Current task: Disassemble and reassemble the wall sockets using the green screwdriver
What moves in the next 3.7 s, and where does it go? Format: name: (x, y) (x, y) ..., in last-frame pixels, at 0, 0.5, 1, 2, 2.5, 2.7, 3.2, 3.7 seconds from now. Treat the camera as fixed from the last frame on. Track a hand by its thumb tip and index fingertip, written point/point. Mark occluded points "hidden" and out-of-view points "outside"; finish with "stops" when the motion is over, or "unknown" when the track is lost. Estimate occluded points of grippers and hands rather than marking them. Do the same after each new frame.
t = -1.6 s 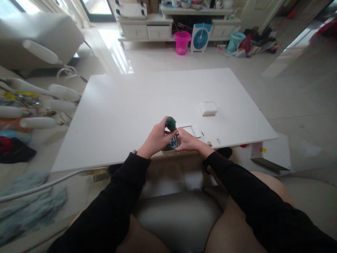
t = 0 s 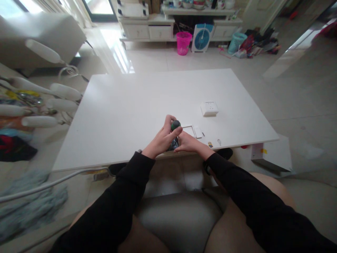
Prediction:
left hand: (181, 127)/(177, 124) (173, 118)/(176, 122) (175, 116)/(180, 122) (180, 118)/(186, 128) (182, 120)/(183, 129) (175, 115)/(183, 123) stops

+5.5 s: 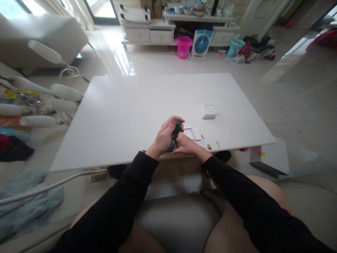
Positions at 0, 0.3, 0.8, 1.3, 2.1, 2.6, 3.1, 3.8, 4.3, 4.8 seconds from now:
green-handled screwdriver: (177, 130) (177, 128) (180, 133) (168, 127) (152, 120) (152, 122) stops
small dark screw: (202, 137) (202, 137) (202, 137) (202, 137) (193, 131) (188, 128) (172, 136) stops
left hand: (175, 117)/(181, 125) (183, 124)/(178, 125) (178, 118)/(185, 134) (167, 116)/(170, 121) (147, 105)/(150, 110) (148, 105)/(148, 111) (142, 101)/(145, 114) (136, 99)/(143, 114) stops
right hand: (172, 154)/(168, 138) (172, 154)/(167, 136) (172, 154)/(169, 142) (173, 153)/(168, 138) (205, 137)/(205, 138) (190, 129)/(189, 127) (174, 135)/(181, 134) stops

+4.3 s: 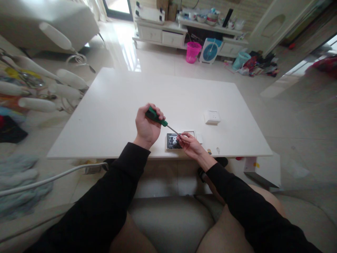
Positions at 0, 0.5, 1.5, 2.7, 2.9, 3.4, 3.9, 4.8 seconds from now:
left hand: (147, 95)/(153, 110) (147, 95)/(154, 110) (147, 93)/(152, 111) (144, 94)/(150, 112) (144, 93)/(151, 113) (145, 94)/(151, 115) (157, 100)/(158, 118) (163, 106)/(164, 121)
right hand: (178, 136)/(183, 135) (180, 135)/(183, 134) (174, 151)/(176, 133) (171, 149)/(174, 135) stops

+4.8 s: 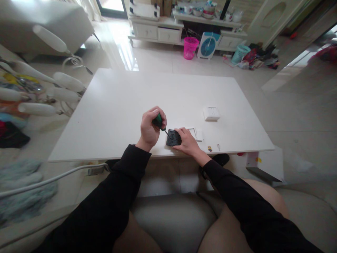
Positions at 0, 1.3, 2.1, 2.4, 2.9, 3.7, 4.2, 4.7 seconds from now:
green-handled screwdriver: (160, 123) (166, 126) (171, 125) (168, 122) (169, 121) (170, 124) (171, 125) (168, 122)
left hand: (159, 104)/(161, 120) (170, 115)/(172, 126) (175, 111)/(173, 120) (175, 111)/(171, 117) (171, 108)/(172, 115) (175, 109)/(172, 120) (178, 112)/(173, 120) (168, 107)/(170, 116)
right hand: (172, 147)/(173, 131) (172, 147)/(172, 130) (171, 147)/(173, 131) (170, 150)/(170, 132) (181, 148)/(180, 137) (179, 148)/(179, 140) stops

